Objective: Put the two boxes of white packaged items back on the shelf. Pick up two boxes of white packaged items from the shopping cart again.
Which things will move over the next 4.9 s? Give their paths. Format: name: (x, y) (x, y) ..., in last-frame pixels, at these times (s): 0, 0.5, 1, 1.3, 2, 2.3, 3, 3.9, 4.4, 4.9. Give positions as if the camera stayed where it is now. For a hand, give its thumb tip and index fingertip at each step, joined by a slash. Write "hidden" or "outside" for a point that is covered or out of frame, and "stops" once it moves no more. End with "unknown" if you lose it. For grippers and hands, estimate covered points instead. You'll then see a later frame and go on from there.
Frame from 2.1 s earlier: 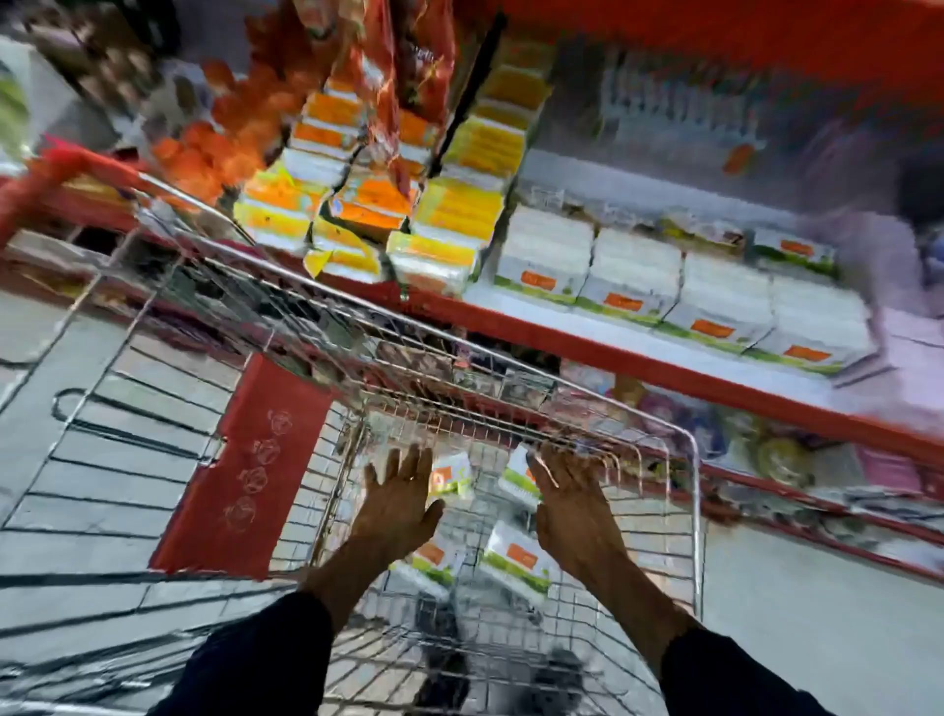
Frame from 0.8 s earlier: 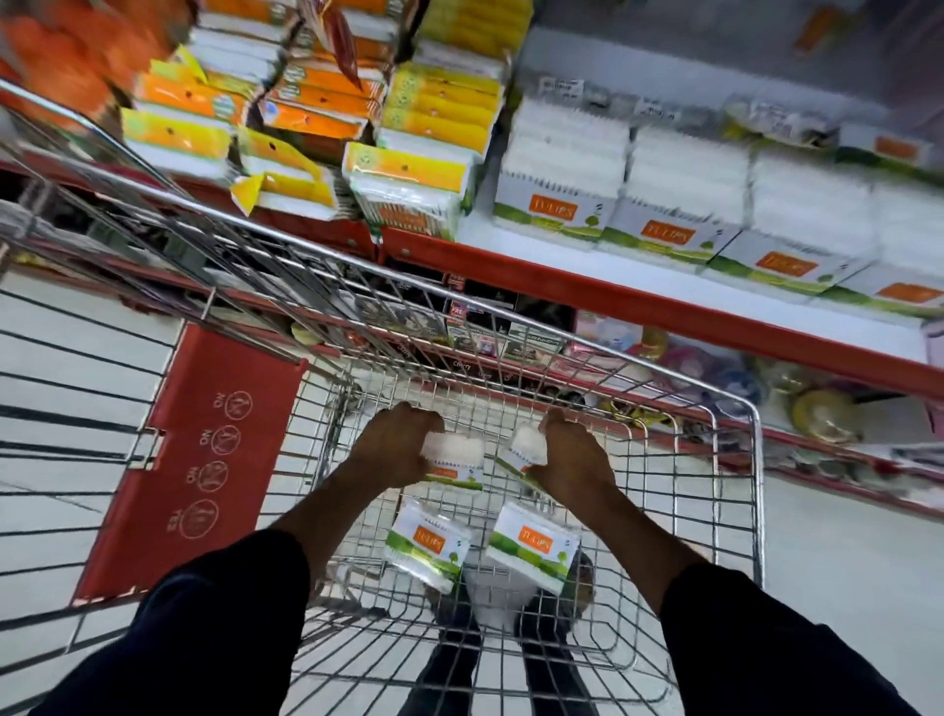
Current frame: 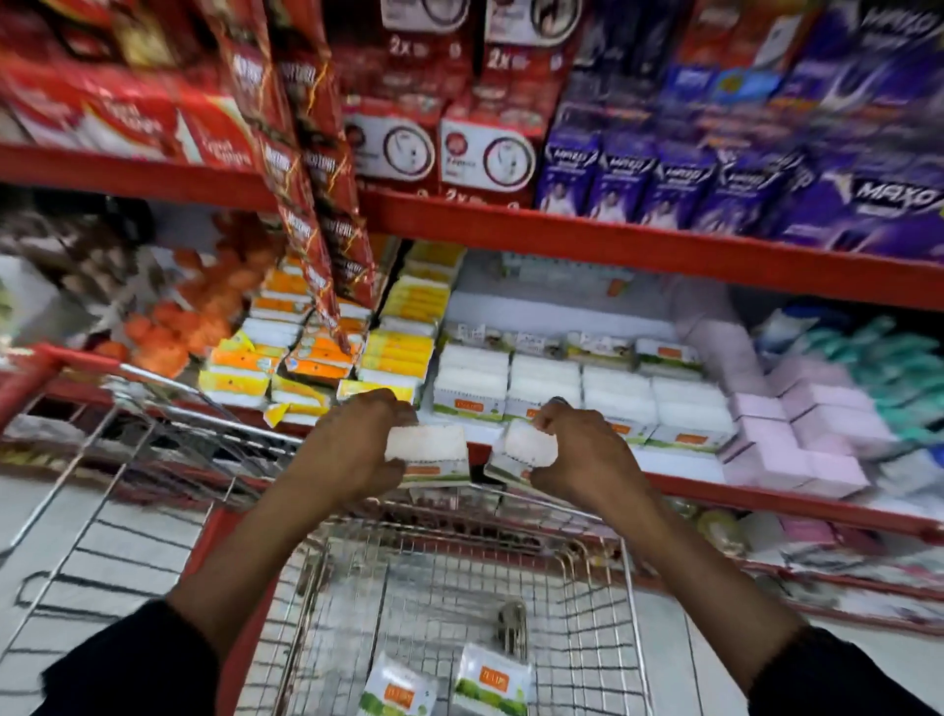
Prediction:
white and green cotton swab box: (428, 452) (478, 393) (481, 408) (481, 409) (482, 411) (469, 411) stops
white and green cotton swab box: (522, 453) (541, 407) (534, 416) (530, 417) (530, 418) (545, 422) stops
white and green cotton swab box: (398, 691) (398, 691) (398, 691) (398, 691) (398, 691) (398, 691) (398, 691) (410, 702) (430, 602) (606, 456)
white and green cotton swab box: (491, 683) (491, 683) (491, 683) (491, 683) (491, 683) (491, 683) (491, 683) (480, 689) (512, 589) (720, 470)
left hand: (405, 467)/(414, 418) (439, 398)/(462, 360) (443, 410)/(468, 373) (435, 415)/(463, 379) (441, 424)/(462, 391) (460, 436)/(463, 386) (380, 707)/(414, 625) (390, 705)/(404, 662) (409, 619)/(426, 575) (560, 466)/(574, 410)
right hand: (527, 476)/(536, 423) (556, 427)/(550, 381) (569, 432)/(550, 394) (565, 432)/(545, 397) (563, 444)/(538, 407) (541, 449)/(536, 400) (484, 690)/(480, 612) (487, 702)/(505, 645) (512, 607)/(533, 557) (688, 481)/(708, 436)

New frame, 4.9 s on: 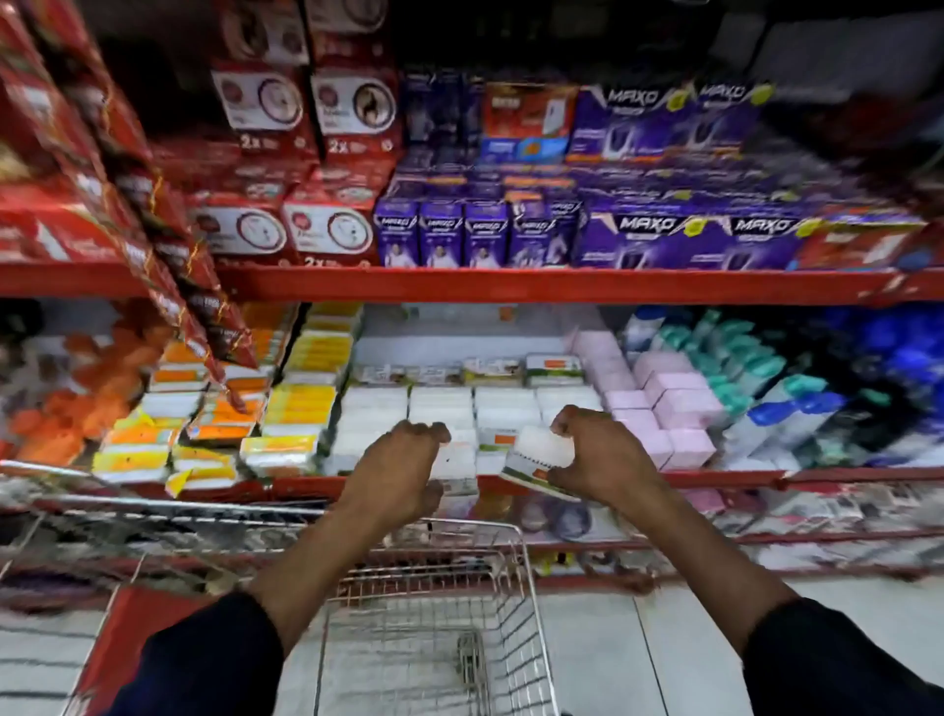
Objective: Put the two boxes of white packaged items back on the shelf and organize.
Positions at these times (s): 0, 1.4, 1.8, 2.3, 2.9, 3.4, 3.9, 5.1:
white and green cotton swab box: (453, 465) (551, 432) (549, 436) (542, 441) (535, 443) (521, 447) stops
white and green cotton swab box: (538, 459) (578, 441) (576, 443) (578, 441) (575, 442) (585, 443) stops
left hand: (435, 483)/(445, 431) (520, 448)/(528, 410) (521, 452)/(529, 413) (526, 468)/(527, 423) (506, 462)/(523, 439) (504, 464)/(521, 438) (474, 462)/(463, 430) (361, 462)/(391, 421)
right hand: (543, 475)/(557, 434) (609, 456)/(583, 425) (608, 456)/(584, 425) (599, 449)/(583, 423) (601, 470)/(577, 442) (598, 473)/(577, 447) (539, 451)/(532, 420) (460, 455)/(430, 416)

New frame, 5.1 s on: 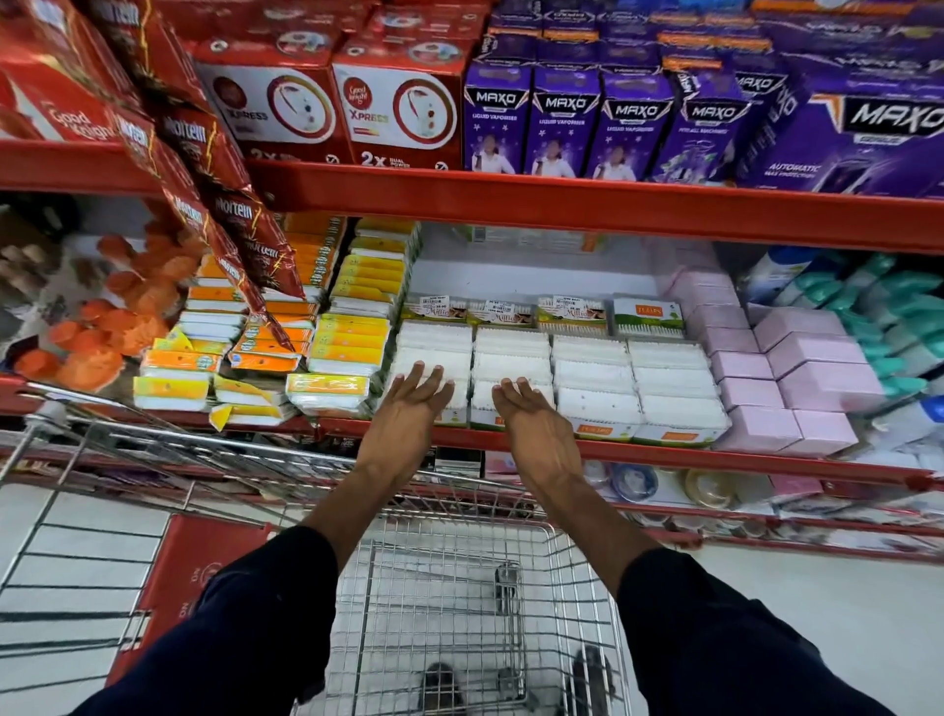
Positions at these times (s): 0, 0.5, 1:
left hand: (413, 416)/(449, 373) (414, 421)/(450, 375) (455, 415)/(453, 367)
right hand: (530, 421)/(497, 372) (535, 433)/(492, 383) (508, 415)/(508, 367)

